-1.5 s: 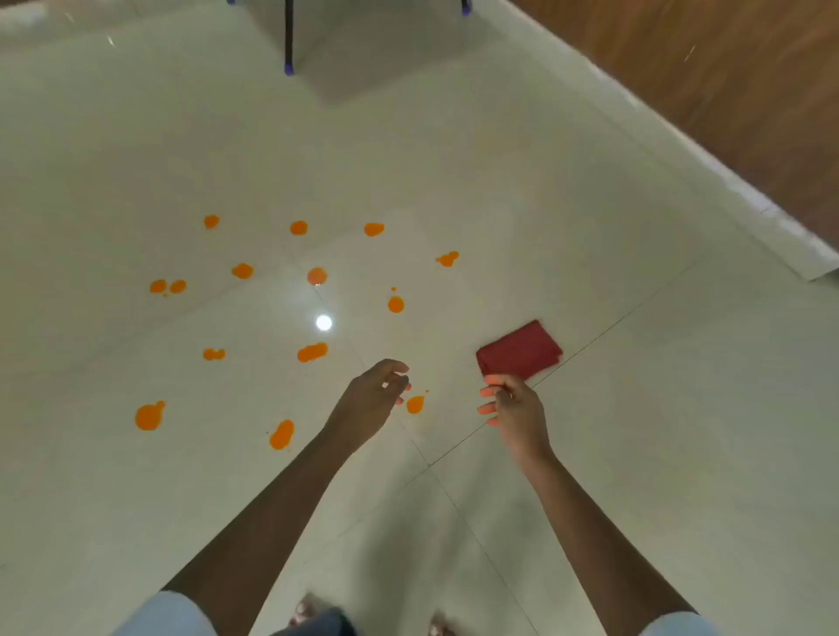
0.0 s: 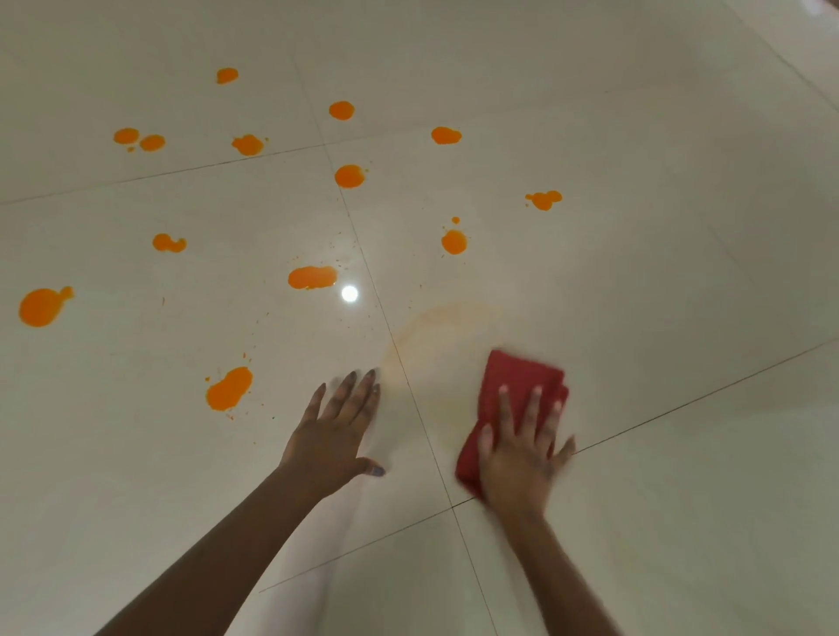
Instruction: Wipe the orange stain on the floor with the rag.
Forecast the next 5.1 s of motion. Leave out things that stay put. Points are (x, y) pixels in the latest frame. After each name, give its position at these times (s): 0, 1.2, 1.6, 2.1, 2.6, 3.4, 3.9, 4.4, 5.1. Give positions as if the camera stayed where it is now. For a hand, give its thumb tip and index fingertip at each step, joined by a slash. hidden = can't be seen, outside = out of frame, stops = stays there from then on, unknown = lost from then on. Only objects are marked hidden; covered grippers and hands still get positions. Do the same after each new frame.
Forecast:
red cleaning rag: (513, 422) (468, 343) (440, 372) (339, 363) (254, 352) (263, 482) (195, 463) (155, 412) (163, 444)
left hand: (388, 463)/(374, 377) (348, 500)/(319, 429) (281, 492)/(245, 436) (199, 517)/(139, 454) (170, 531)/(79, 482) (145, 581)/(49, 537) (90, 621)/outside (80, 592)/outside (149, 538)/(54, 483)
right hand: (487, 428)/(504, 390) (427, 337)/(425, 304) (401, 372)/(389, 341) (297, 366)/(291, 330) (214, 364)/(198, 333) (244, 518)/(204, 498) (167, 495)/(129, 476) (129, 438)/(87, 426) (139, 473)/(99, 454)

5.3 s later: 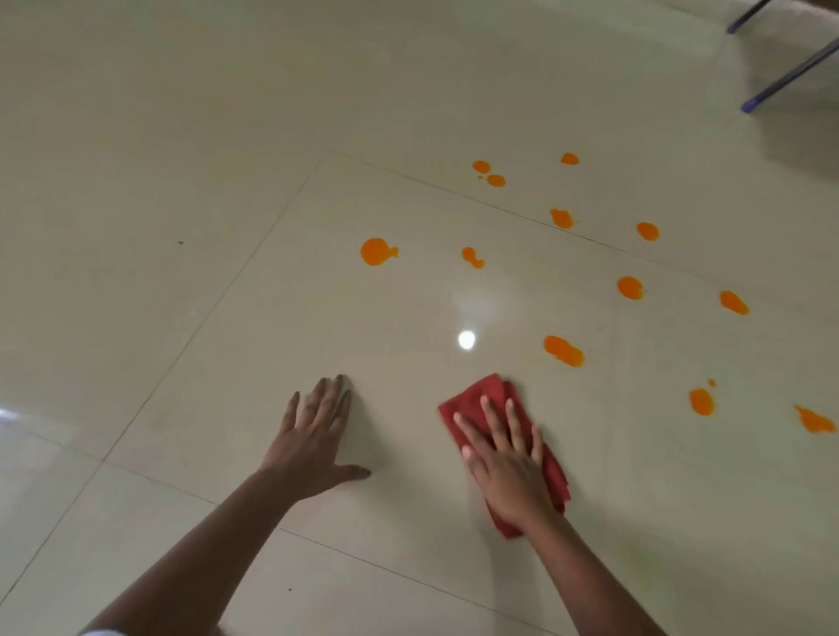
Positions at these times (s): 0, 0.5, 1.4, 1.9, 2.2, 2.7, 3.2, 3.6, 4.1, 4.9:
red cleaning rag: (505, 452) (511, 439) (370, 375) (390, 306) (403, 249) (395, 255) (368, 236) (355, 211) (312, 254) (334, 256)
left hand: (372, 468)/(347, 384) (385, 415)/(396, 365) (290, 374)/(288, 300) (311, 326)/(280, 257) (321, 324)/(286, 250) (267, 310)/(228, 243) (265, 309)/(219, 240) (266, 309)/(221, 240) (236, 320)/(176, 264) (266, 332)/(228, 267)
right hand: (468, 448)/(462, 408) (476, 426)/(469, 392) (337, 384)/(323, 360) (358, 292)/(367, 271) (376, 240)/(377, 217) (369, 243)/(375, 220) (343, 224)/(346, 204) (329, 200)/(330, 179) (282, 245)/(281, 219) (304, 244)/(309, 220)

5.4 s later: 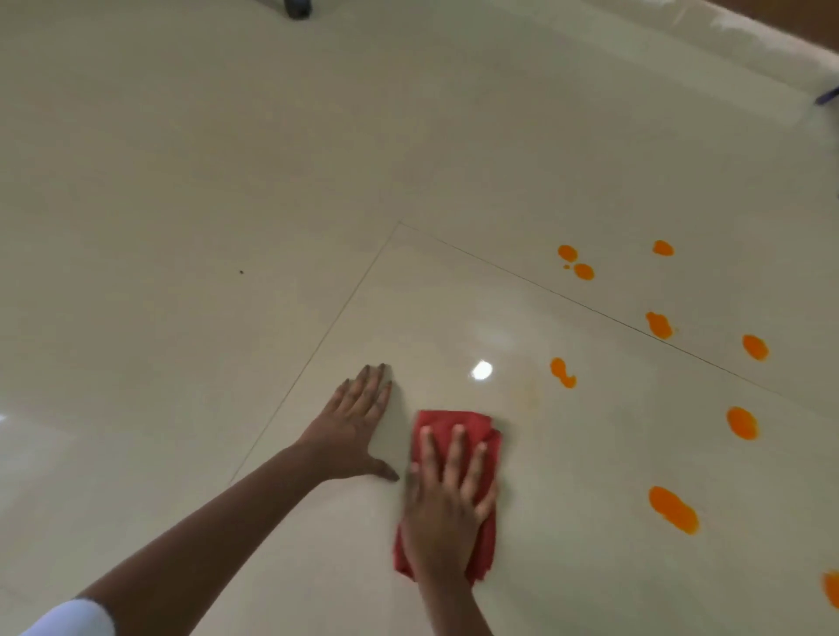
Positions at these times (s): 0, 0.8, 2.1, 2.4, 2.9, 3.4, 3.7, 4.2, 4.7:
red cleaning rag: (448, 496) (580, 586) (674, 576) (760, 580) (673, 532) (595, 468) (608, 368) (638, 422) (684, 453)
left hand: (401, 473)/(389, 373) (515, 538)/(520, 420) (567, 556)/(579, 461) (586, 555)/(562, 475) (555, 477)/(510, 392) (518, 462)/(502, 372) (517, 461)/(502, 369) (529, 462)/(510, 370) (562, 479)/(552, 410)
right hand: (414, 465)/(422, 433) (551, 543)/(563, 509) (642, 544)/(649, 505) (730, 543)/(746, 515) (639, 499)/(650, 467) (563, 446)/(570, 412) (584, 351)/(586, 323) (609, 397)/(631, 371) (732, 463)/(730, 447)

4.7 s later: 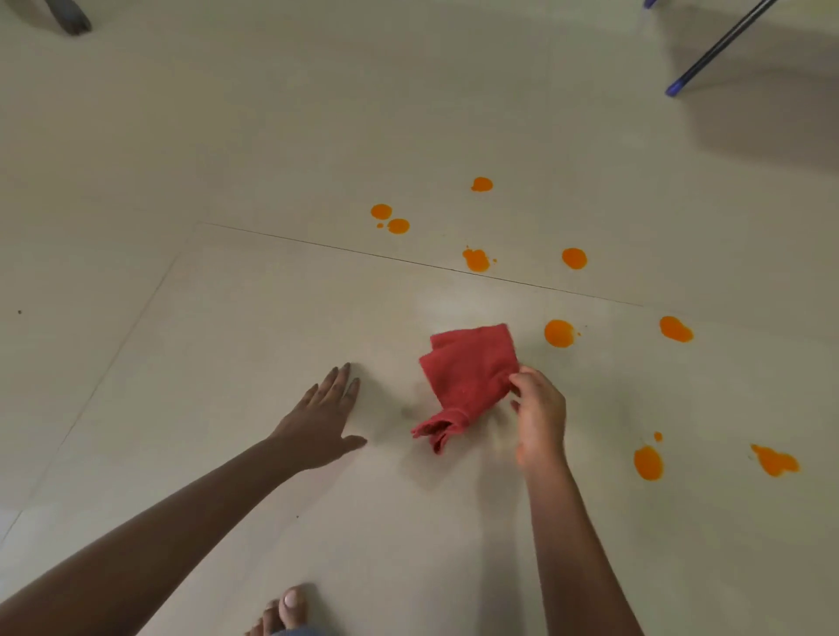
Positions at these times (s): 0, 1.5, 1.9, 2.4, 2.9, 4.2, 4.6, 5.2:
red cleaning rag: (468, 378) (704, 498) (678, 530) (663, 533) (659, 538) (780, 516) (828, 605) (611, 472)
left hand: (368, 432)/(357, 368) (547, 479)/(564, 400) (562, 495)/(576, 402) (565, 496)/(580, 411) (626, 507)/(651, 436) (671, 493)/(669, 406) (668, 517)/(666, 429) (525, 449)/(550, 386)
right hand: (511, 375)/(504, 360) (667, 469)/(682, 443) (638, 509)/(650, 475) (647, 499)/(670, 479) (645, 499)/(669, 480) (761, 474)/(790, 453) (805, 552)/(838, 529) (585, 444)/(586, 408)

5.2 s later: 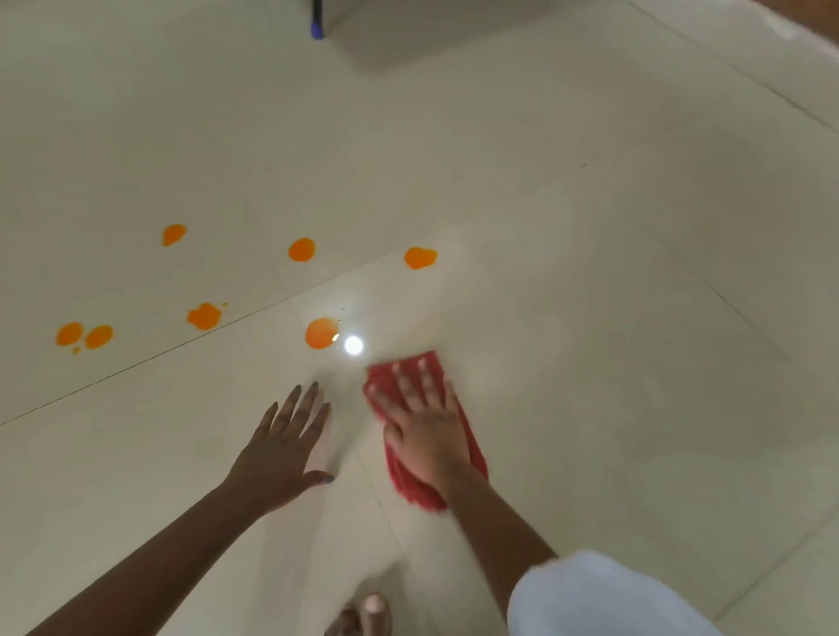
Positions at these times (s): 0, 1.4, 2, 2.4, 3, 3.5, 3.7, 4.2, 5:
red cleaning rag: (423, 428) (310, 434) (377, 469) (358, 506) (392, 441) (315, 363) (269, 401) (250, 410) (218, 271)
left hand: (338, 469)/(328, 394) (220, 484)/(198, 423) (237, 540)/(196, 465) (219, 544)/(201, 460) (203, 553)/(190, 476) (213, 491)/(170, 411) (215, 491)/(164, 412) (191, 422)/(202, 409) (192, 302)/(227, 314)
right hand: (388, 423)/(376, 387) (272, 440)/(251, 409) (341, 468)/(327, 431) (322, 511)/(305, 464) (356, 434)/(352, 396) (280, 356)/(273, 324) (234, 396)/(219, 365) (217, 437)/(245, 410) (221, 232)/(212, 236)

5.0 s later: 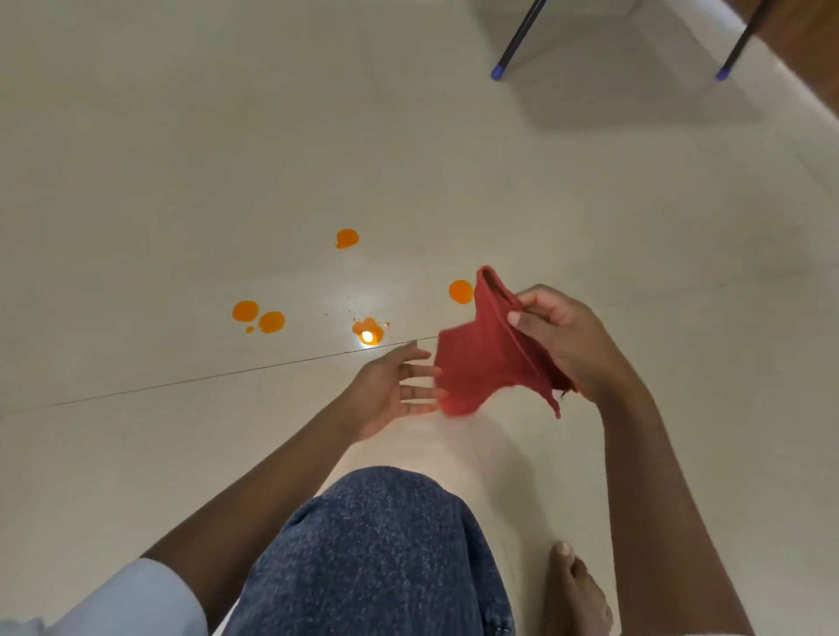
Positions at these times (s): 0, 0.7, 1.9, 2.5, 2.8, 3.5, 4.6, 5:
red cleaning rag: (496, 349) (452, 417) (430, 338) (379, 381) (380, 368) (249, 367) (246, 336) (175, 304)
left hand: (418, 344)/(433, 358) (384, 429)/(395, 405) (334, 428)/(290, 363) (333, 428)/(290, 362) (292, 435)/(235, 378) (240, 445)/(165, 390) (154, 461)/(60, 423) (156, 463)/(60, 429)
right hand: (507, 316)/(501, 319) (429, 482)/(438, 459) (398, 338)/(398, 309) (339, 382)/(343, 349) (346, 357)/(351, 328) (204, 382)/(190, 353) (201, 340)/(204, 306) (127, 313)/(120, 283)

